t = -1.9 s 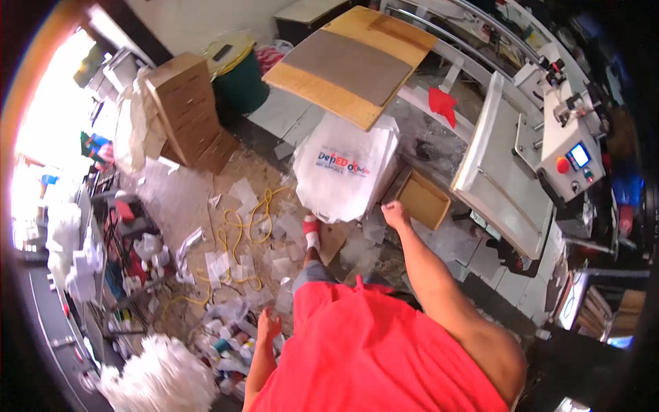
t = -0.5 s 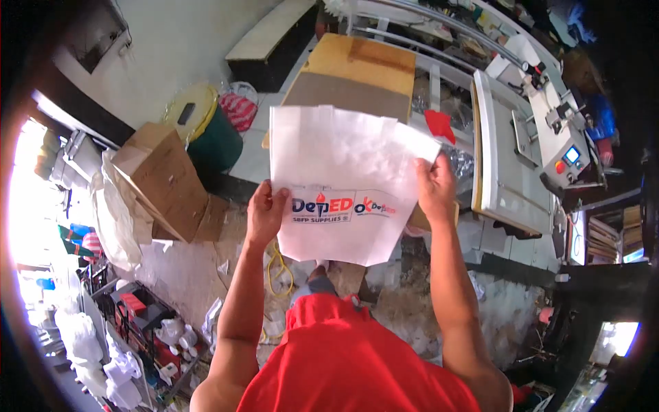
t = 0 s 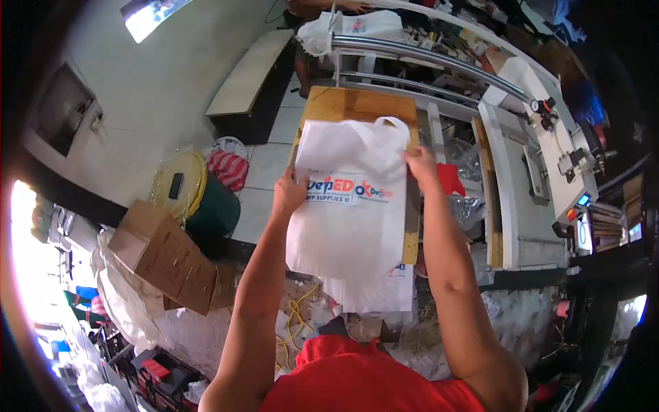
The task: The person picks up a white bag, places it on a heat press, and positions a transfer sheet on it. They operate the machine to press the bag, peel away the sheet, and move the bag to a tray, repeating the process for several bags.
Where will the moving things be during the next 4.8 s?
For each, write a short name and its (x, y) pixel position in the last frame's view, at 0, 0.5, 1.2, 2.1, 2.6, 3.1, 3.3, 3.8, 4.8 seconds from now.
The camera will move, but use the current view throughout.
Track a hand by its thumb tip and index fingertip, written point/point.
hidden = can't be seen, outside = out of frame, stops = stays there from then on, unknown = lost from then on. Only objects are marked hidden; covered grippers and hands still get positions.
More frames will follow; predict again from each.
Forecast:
white sliding heat press head: (535, 185) (535, 185) (535, 185) (513, 168) (433, 162) (370, 159) (364, 150) stops
left hand: (302, 176)/(296, 169) (307, 167)/(306, 159) (244, 209)/(244, 207) (264, 332)/(262, 331) (280, 316)/(281, 312) (288, 338)/(290, 334) (295, 338)/(297, 334) (373, 329)/(372, 325) (400, 346)/(395, 347)
right hand: (404, 152)/(409, 148) (404, 156)/(413, 153) (503, 195)/(504, 195) (529, 219)/(536, 227) (421, 207)/(438, 218) (345, 209)/(355, 204) (397, 243)/(402, 221) (534, 230)/(537, 225) (544, 202)/(545, 204)

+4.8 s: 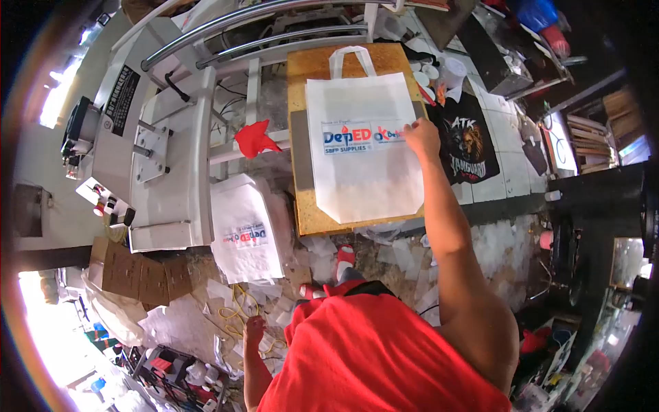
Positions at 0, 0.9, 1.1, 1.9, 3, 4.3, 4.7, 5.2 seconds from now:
white printed tote bag: (366, 147) (366, 147) (366, 147) (367, 154) outside outside hidden hidden
clear transfer sheet: (366, 136) (305, 235) (342, 293) hidden hidden hidden hidden hidden
left hand: (261, 315)/(261, 315) (269, 318)/(269, 314) (271, 323)/(271, 318) (322, 355)/(319, 351) outside outside outside (310, 378)/(311, 378)
right hand: (407, 123)/(414, 126) (329, 276)/(331, 272) (333, 280)/(336, 270) (325, 224)/(318, 214) outside outside/(343, 411) (390, 285)/(392, 281) (291, 237)/(298, 231)

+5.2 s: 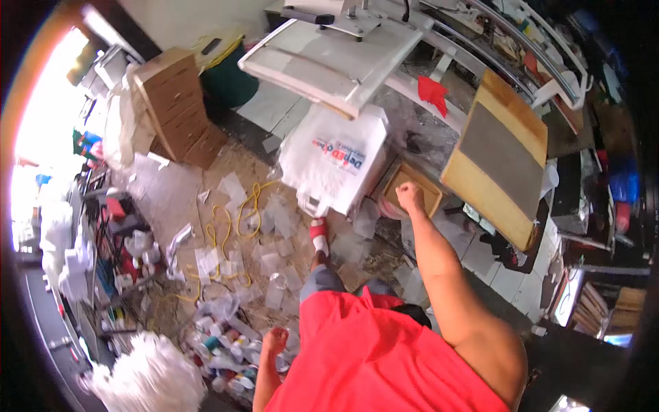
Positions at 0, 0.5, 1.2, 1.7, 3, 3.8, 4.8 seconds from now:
white printed tote bag: (335, 154) (322, 163) (484, 225) (520, 168) (523, 143) stops
white sliding heat press head: (335, 43) (335, 43) (335, 43) (335, 43) (332, 9) (410, 49) (528, 121)
left hand: (286, 330)/(283, 331) (233, 241)/(232, 244) (417, 206)/(414, 204) (479, 168)/(473, 152) (320, 219)/(313, 224) (465, 401)/(501, 401) (308, 60)/(308, 53)
right hand: (396, 184)/(402, 185) (376, 139)/(380, 141) (546, 210)/(549, 207) (541, 163)/(545, 167) (305, 15)/(309, 10) (379, 43)/(397, 47) (535, 158)/(542, 166)

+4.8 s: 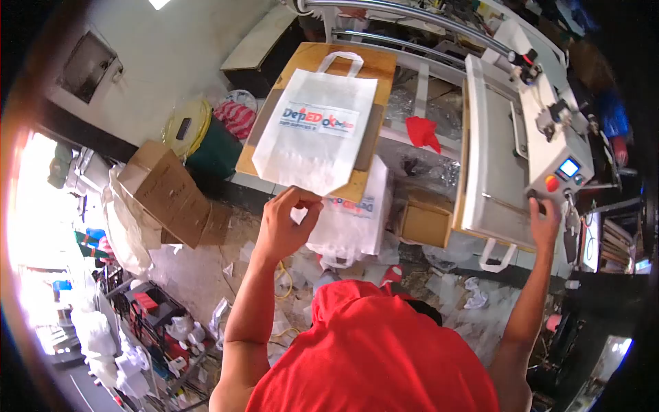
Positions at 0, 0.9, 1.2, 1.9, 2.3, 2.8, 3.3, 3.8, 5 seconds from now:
white printed tote bag: (312, 132) (312, 132) (312, 132) (312, 132) (309, 137) (311, 142) outside outside outside
clear transfer sheet: (317, 119) (321, 113) (266, 111) (238, 237) hidden hidden hidden hidden hidden
left hand: (318, 203)/(316, 197) (318, 107)/(315, 110) (237, 114)/(234, 119) (251, 271)/(253, 278) (291, 309)/(294, 313) (363, 388)/(366, 390) outside outside outside
right hand: (533, 198)/(540, 201) (541, 204)/(545, 200) (541, 206)/(546, 202) (324, 195)/(321, 170) (330, 193)/(326, 179) (318, 190)/(316, 184) outside outside outside

